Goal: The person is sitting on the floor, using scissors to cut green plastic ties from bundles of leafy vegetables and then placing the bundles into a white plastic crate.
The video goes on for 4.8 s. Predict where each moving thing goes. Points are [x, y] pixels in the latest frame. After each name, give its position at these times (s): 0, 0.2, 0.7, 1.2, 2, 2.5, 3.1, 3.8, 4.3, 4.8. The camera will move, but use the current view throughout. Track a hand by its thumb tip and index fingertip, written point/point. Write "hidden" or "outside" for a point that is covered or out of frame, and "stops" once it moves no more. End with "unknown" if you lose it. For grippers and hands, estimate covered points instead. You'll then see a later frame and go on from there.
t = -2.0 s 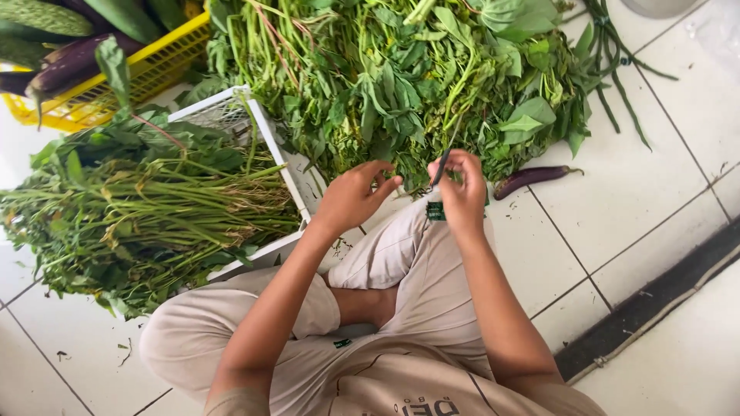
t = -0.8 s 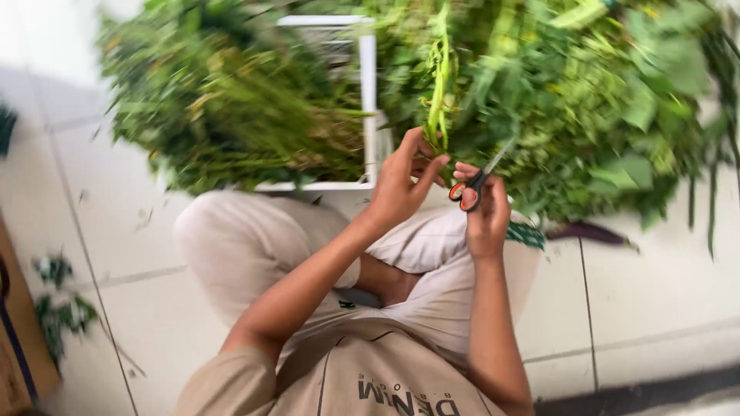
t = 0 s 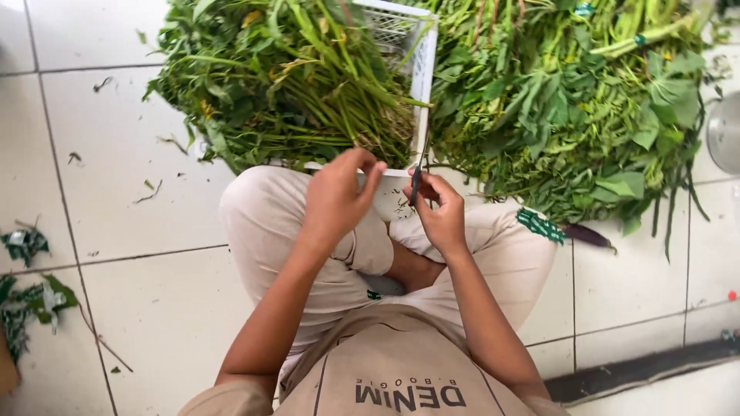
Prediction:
black and orange scissors: [419, 173] [458, 176] [554, 166] [580, 23] [610, 47] [579, 177] [604, 233] [553, 216] [527, 207] [497, 182]
bundle of leafy greens: hidden hidden hidden [548, 17] [555, 4] [567, 148] [568, 176] [571, 184] [445, 76] [438, 73]
left hand: [382, 172]/[374, 170] [439, 195]/[435, 189] [554, 187]/[540, 170] outside outside [567, 174]/[599, 180] [549, 241]/[555, 207] [554, 307]/[576, 306] [464, 135]/[460, 118] [454, 123]/[451, 97]
right hand: [402, 189]/[408, 173] [436, 189]/[445, 176] [526, 179]/[541, 160] [567, 25]/[571, 22] [614, 50]/[593, 53] [596, 162]/[572, 165] [566, 226]/[589, 212] [585, 217]/[541, 200] [526, 192]/[505, 185] [477, 173]/[477, 172]

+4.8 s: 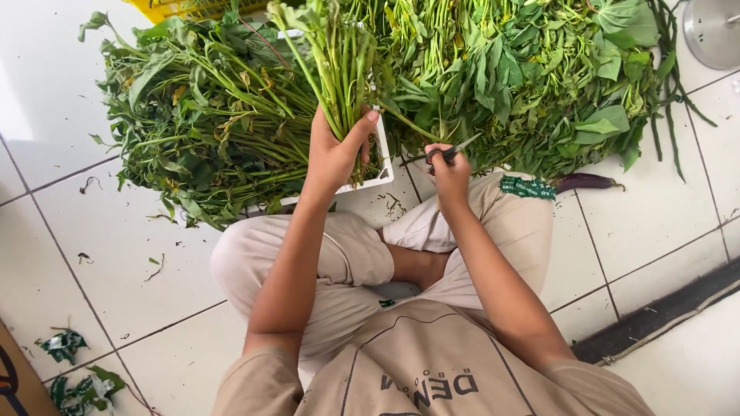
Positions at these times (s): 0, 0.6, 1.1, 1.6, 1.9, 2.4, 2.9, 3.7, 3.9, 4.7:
black and orange scissors: [452, 151] [530, 174] [528, 165] [527, 152] [524, 137] [424, 152] [363, 119] [394, 180] [396, 199] [381, 221]
bundle of leafy greens: [341, 75] [412, 88] [415, 97] [349, 81] [281, 76] [313, 82] [143, 110] [273, 52] [284, 66] [306, 73]
green plastic tie: hidden hidden hidden [380, 169] [335, 162] [302, 152] [265, 142] [324, 138] [343, 153] [355, 155]
leafy sprigs with reddish stems: [445, 121] [487, 133] [491, 126] [479, 113] [477, 123] hidden hidden hidden hidden hidden
left hand: [370, 117]/[359, 94] [437, 159]/[419, 110] [456, 174]/[435, 120] [393, 133]/[379, 112] [336, 116]/[307, 71] [374, 127]/[334, 79] [236, 104]/[244, 99] [311, 108]/[299, 50] [342, 125]/[325, 70] [341, 115]/[334, 84]
right hand: [430, 149]/[431, 148] [494, 161]/[501, 164] [482, 152]/[492, 145] [491, 140]/[498, 127] [499, 121]/[522, 117] [380, 168]/[381, 148] [342, 133]/[338, 117] [378, 208]/[375, 163] [386, 229]/[395, 199] [378, 245]/[386, 229]

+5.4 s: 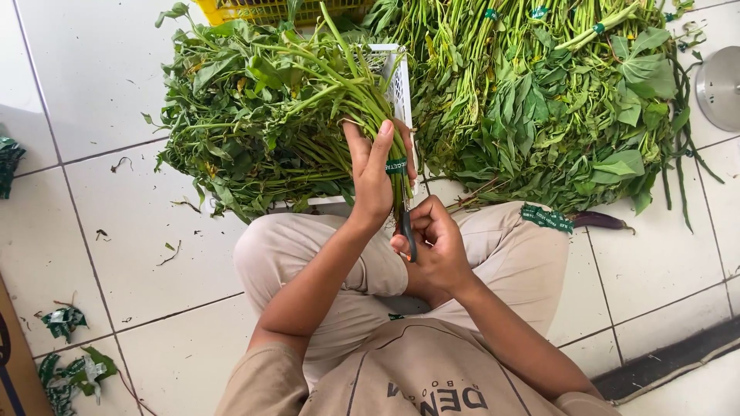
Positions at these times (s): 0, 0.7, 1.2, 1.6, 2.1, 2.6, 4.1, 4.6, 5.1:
black and orange scissors: [406, 220] [402, 222] [401, 220] [404, 213] [428, 215] [446, 174] [547, 181] [600, 223] [597, 221]
bundle of leafy greens: [353, 90] [350, 88] [351, 87] [353, 86] [334, 80] [380, 105] [430, 142] [530, 177] [559, 182]
green plastic tie: [397, 165] [388, 166] [389, 165] [393, 169] [380, 166] hidden [481, 182] [537, 215] [543, 223]
left hand: [383, 126]/[376, 106] [378, 124]/[370, 98] [378, 123]/[370, 100] [382, 130]/[367, 97] [381, 120]/[358, 85] [431, 149]/[403, 113] [474, 185]/[478, 187] [553, 214]/[543, 209] [570, 217]/[556, 208]
right hand: [391, 239]/[407, 222] [392, 248]/[405, 227] [389, 243]/[402, 223] [390, 236]/[405, 216] [401, 235]/[426, 217] [426, 185]/[462, 167] [521, 194]/[548, 183] [587, 235]/[610, 216] [596, 243]/[606, 221]

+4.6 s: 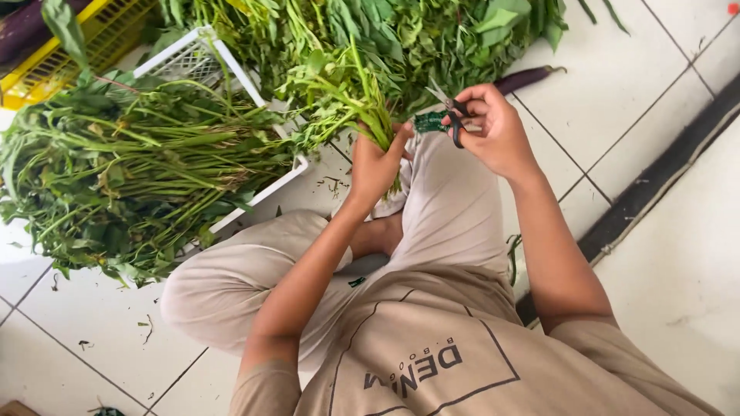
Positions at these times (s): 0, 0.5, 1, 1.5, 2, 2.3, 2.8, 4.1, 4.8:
black and orange scissors: [452, 112] [467, 103] [494, 95] [429, 143] [358, 138] [159, 101] [142, 115] [152, 96] [203, 117]
bundle of leafy greens: [361, 104] [403, 90] [386, 83] [382, 99] [364, 89] [212, 41] [100, 111] [135, 130] [121, 144]
green plastic tie: [429, 121] [449, 123] stops
left hand: [403, 129]/[397, 127] [443, 113]/[428, 111] [427, 98]/[418, 88] [413, 151]/[378, 150] [293, 185]/[281, 141] [34, 185]/outside [27, 145]/outside [130, 113]/[100, 105] [121, 120]/[97, 106]
right hand: [447, 131]/[458, 99] [478, 127]/[476, 98] [488, 121]/[497, 92] [438, 113]/[389, 174] [322, 160]/[328, 156] [141, 148]/[113, 86] [135, 145]/[121, 99] [119, 104]/[150, 99] [184, 138]/[191, 113]

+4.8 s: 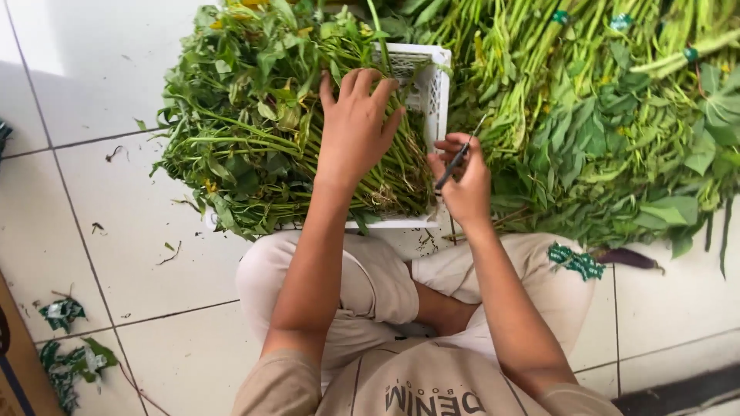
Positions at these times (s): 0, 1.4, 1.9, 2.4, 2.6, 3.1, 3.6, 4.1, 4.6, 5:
black and orange scissors: [459, 155] [557, 302] [633, 191] [607, 79] [607, 75] [622, 88] [679, 182] [687, 236] [587, 297] [483, 323]
bundle of leafy greens: hidden [520, 65] [520, 65] [503, 74] [505, 70] [530, 63] [540, 111] [540, 103] [488, 63] [490, 68]
green plastic tie: hidden [576, 17] [576, 17] [576, 17] [575, 14] [616, 25] [567, 132] [508, 262] [473, 221] [470, 222]
left hand: [397, 108]/[390, 83] [548, 352]/[554, 307] [604, 203]/[587, 190] [602, 25]/[578, 13] [586, 33]/[570, 10] [646, 35]/[640, 11] [600, 230]/[674, 254] [575, 266]/[577, 254] [519, 207]/[535, 195] [481, 203]/[550, 174]
right hand: [428, 158]/[446, 139] [537, 314]/[553, 291] [615, 198]/[626, 185] [593, 83]/[593, 84] [594, 78]/[593, 77] [615, 92]/[610, 88] [709, 197]/[664, 164] [686, 267]/[629, 216] [554, 316]/[556, 269] [464, 344]/[465, 315]

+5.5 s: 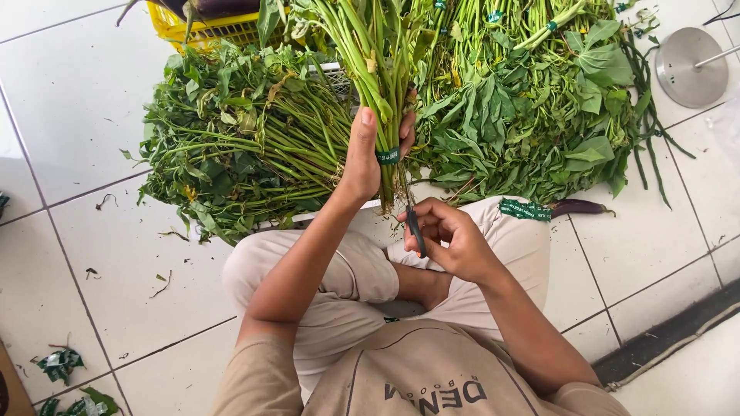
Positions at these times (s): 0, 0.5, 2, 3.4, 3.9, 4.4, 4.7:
black and orange scissors: [412, 216] [406, 213] [459, 170] [471, 142] [482, 148] [488, 141] [519, 142]
bundle of leafy greens: [379, 67] [365, 66] [407, 76] [409, 82] [388, 92] [388, 97] [375, 84]
green plastic tie: [387, 156] [384, 153] [427, 171] [437, 162] [442, 163] [443, 157] [478, 140]
left hand: [365, 111]/[406, 83] [356, 109]/[396, 79] [428, 148]/[437, 127] [417, 152]/[427, 122] [424, 148]/[426, 132] [408, 152]/[402, 149] [425, 128]/[428, 133]
right hand: [406, 241]/[404, 221] [409, 239]/[403, 215] [429, 177]/[462, 164] [452, 164]/[458, 154] [460, 165]/[474, 153] [473, 152]/[473, 157] [497, 150]/[508, 150]

